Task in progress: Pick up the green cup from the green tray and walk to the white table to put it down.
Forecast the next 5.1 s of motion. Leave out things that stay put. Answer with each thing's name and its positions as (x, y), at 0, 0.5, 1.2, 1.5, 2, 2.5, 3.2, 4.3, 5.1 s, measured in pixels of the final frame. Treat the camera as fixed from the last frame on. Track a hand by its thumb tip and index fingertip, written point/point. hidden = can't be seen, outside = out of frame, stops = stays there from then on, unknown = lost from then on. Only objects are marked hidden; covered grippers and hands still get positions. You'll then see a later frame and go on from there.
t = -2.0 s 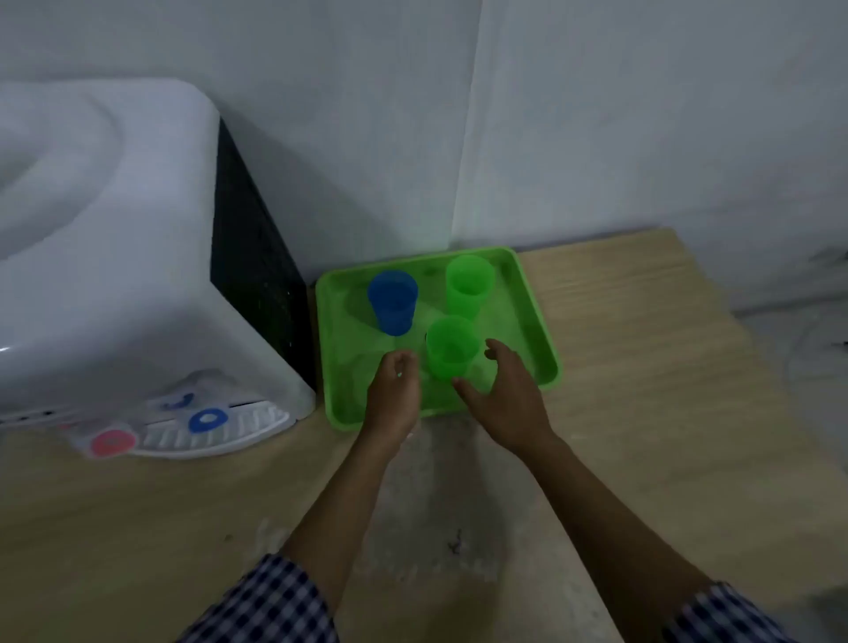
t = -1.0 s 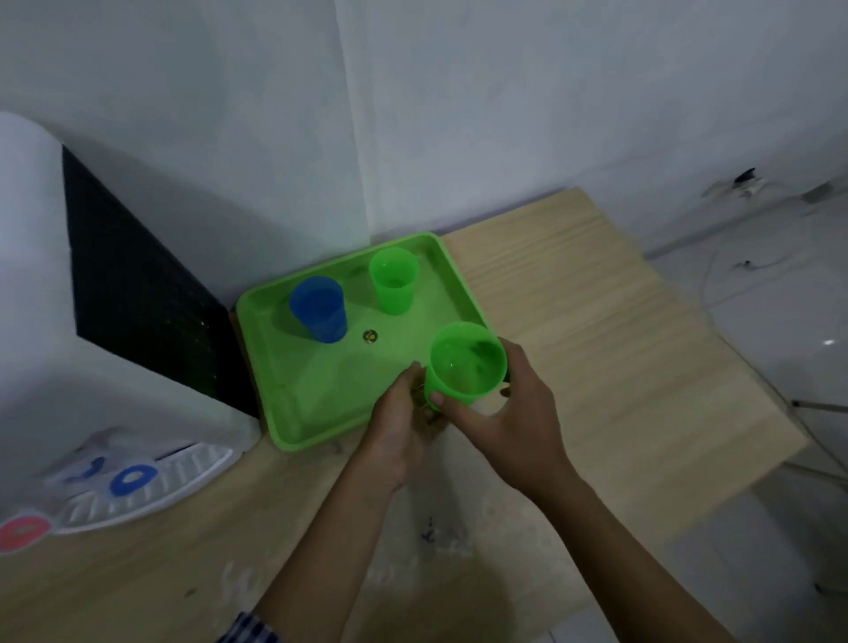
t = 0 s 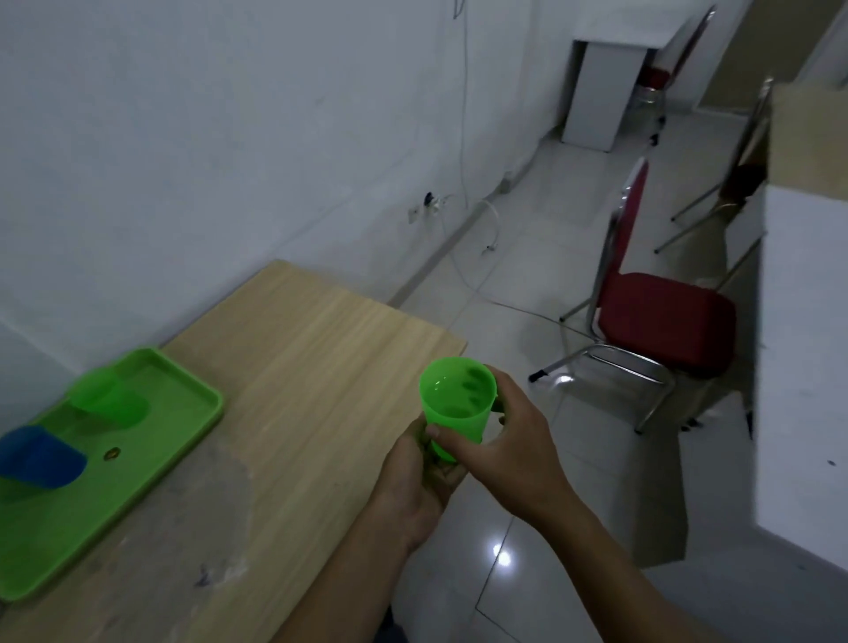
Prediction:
green plastic cup: (457, 403) (524, 320) (559, 194) (571, 155) (574, 120) (571, 88) (614, 47) (639, 17) outside
left hand: (441, 421)/(464, 415) (503, 335)/(524, 334) (537, 211)/(555, 214) (554, 172)/(568, 173) (558, 137)/(571, 135) (556, 103)/(568, 104) (602, 61)/(611, 61) (630, 26)/(635, 27) (656, 8)/(661, 7)
right hand: (430, 433)/(458, 370) (505, 330)/(527, 291) (547, 186)/(561, 169) (563, 147)/(575, 133) (567, 109)/(578, 100) (561, 76)/(574, 69) (609, 40)/(620, 27) (633, 13)/(642, 7) outside

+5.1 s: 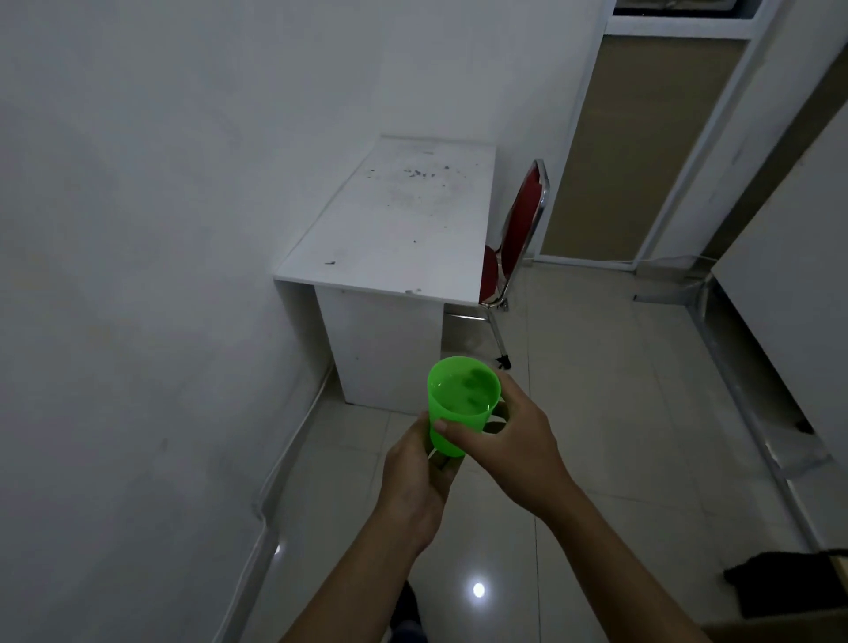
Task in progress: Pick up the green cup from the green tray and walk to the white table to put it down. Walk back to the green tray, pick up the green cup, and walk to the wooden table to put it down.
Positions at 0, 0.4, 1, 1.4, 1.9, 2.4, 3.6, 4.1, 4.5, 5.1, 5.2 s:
green plastic cup: (462, 400) (468, 280) (472, 197) (450, 181) (429, 170) (423, 182) (420, 183) (420, 183) hidden hidden hidden
left hand: (440, 417)/(462, 414) (451, 295)/(465, 294) (459, 210)/(472, 202) (437, 190)/(446, 189) (415, 185)/(413, 187) (413, 201)/(400, 194) (406, 211)/(397, 207) (378, 226)/(370, 228) (350, 309)/(336, 314) outside outside
right hand: (440, 427)/(462, 371) (451, 280)/(468, 247) (467, 192)/(473, 176) (444, 174)/(450, 162) (422, 173)/(431, 160) (416, 182)/(426, 175) (427, 196)/(429, 193) (383, 215)/(378, 213) (347, 284)/(333, 280) (295, 622)/(250, 642) outside

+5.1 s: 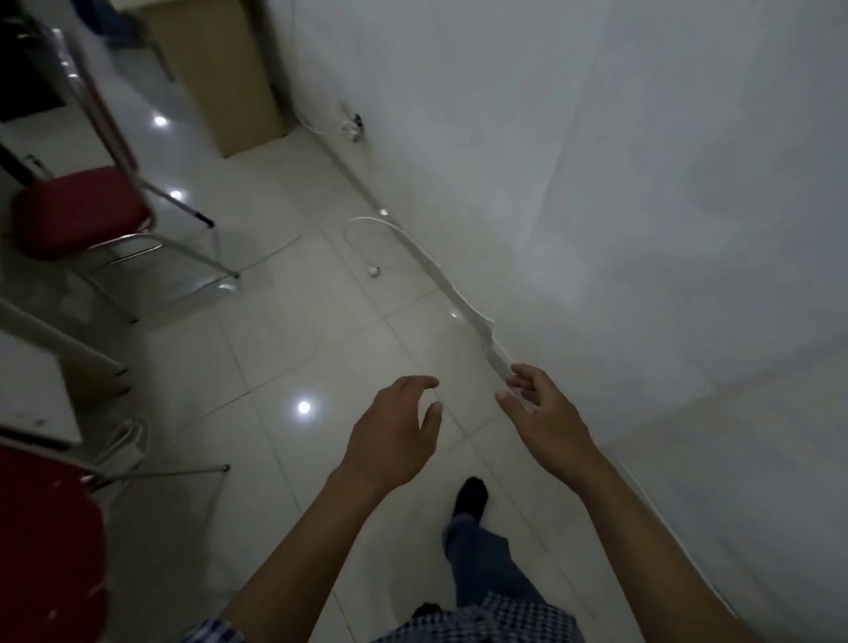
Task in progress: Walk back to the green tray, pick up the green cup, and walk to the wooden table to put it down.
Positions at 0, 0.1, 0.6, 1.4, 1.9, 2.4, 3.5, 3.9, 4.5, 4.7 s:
left hand: (439, 403)/(436, 376) (412, 366)/(408, 345) (347, 219)/(335, 212) (222, 96)/(218, 100) (205, 33)/(201, 38) outside outside outside outside outside
right hand: (499, 389)/(510, 363) (467, 354)/(477, 332) (384, 215)/(390, 208) (261, 100)/(271, 101) (231, 34)/(241, 37) outside/(222, 3) outside outside outside outside

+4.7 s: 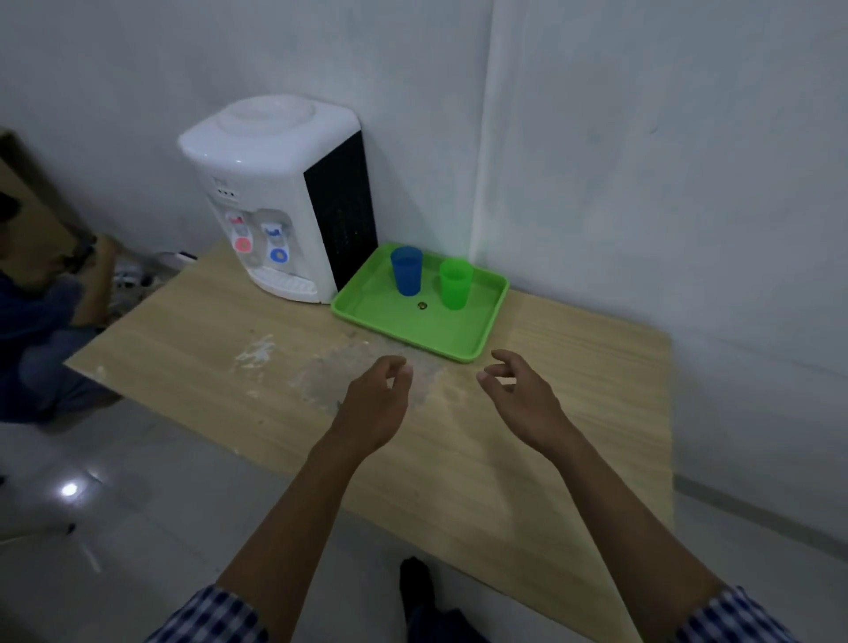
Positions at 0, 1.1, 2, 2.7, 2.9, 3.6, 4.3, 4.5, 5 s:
green plastic cup: (454, 284) (454, 284) (458, 269) (475, 317) (497, 359) outside outside outside outside
left hand: (407, 368)/(405, 362) (423, 290)/(426, 297) (437, 281)/(449, 292) (459, 324)/(476, 335) (477, 357)/(496, 379) outside outside outside outside
right hand: (479, 372)/(490, 350) (442, 293)/(465, 288) (439, 271)/(469, 262) (435, 294)/(482, 289) (455, 330)/(507, 331) outside outside outside unknown

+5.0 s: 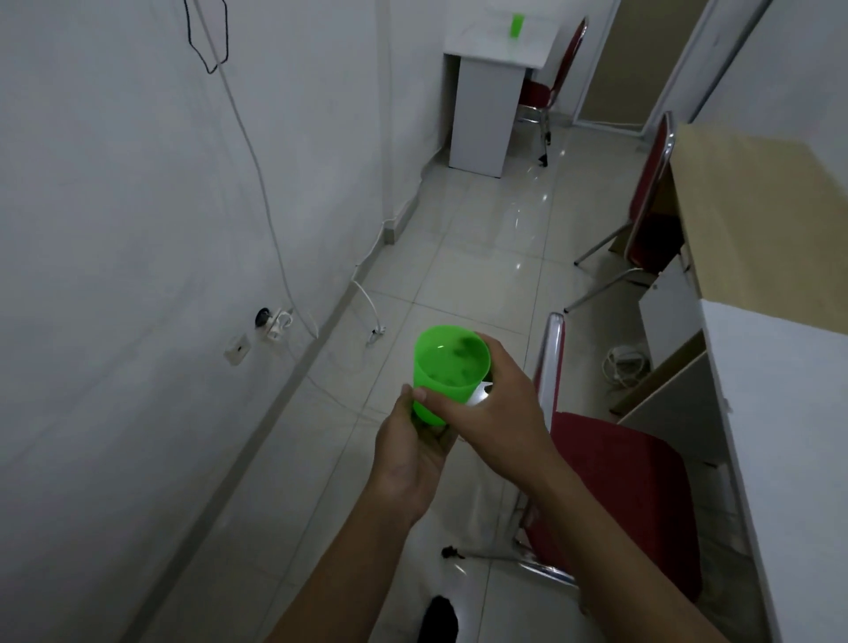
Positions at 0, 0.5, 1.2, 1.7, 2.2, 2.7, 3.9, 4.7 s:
green plastic cup: (448, 371) (474, 245) (514, 164) (610, 134) (687, 111) (741, 108) (789, 153) (788, 159)
left hand: (412, 392)/(444, 386) (446, 268)/(471, 269) (496, 185)/(513, 193) (587, 156)/(602, 165) (664, 134)/(679, 144) (716, 131)/(727, 142) (743, 184)/(744, 178) (742, 187)/(744, 179)
right hand: (418, 395)/(453, 337) (450, 246)/(479, 220) (494, 158)/(522, 145) (592, 127)/(619, 121) (670, 105)/(700, 96) (724, 101)/(752, 102) (765, 163)/(789, 171) (762, 174)/(783, 180)

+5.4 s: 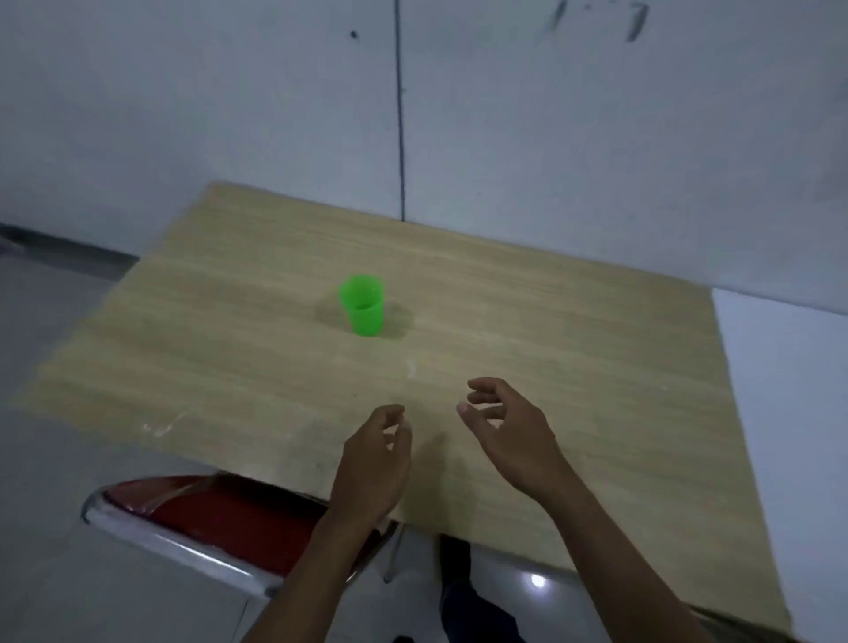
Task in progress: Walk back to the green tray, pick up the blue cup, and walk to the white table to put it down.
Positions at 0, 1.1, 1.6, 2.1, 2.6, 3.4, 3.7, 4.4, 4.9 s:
left hand: (404, 421)/(407, 407) outside unknown
right hand: (459, 404)/(466, 384) outside unknown

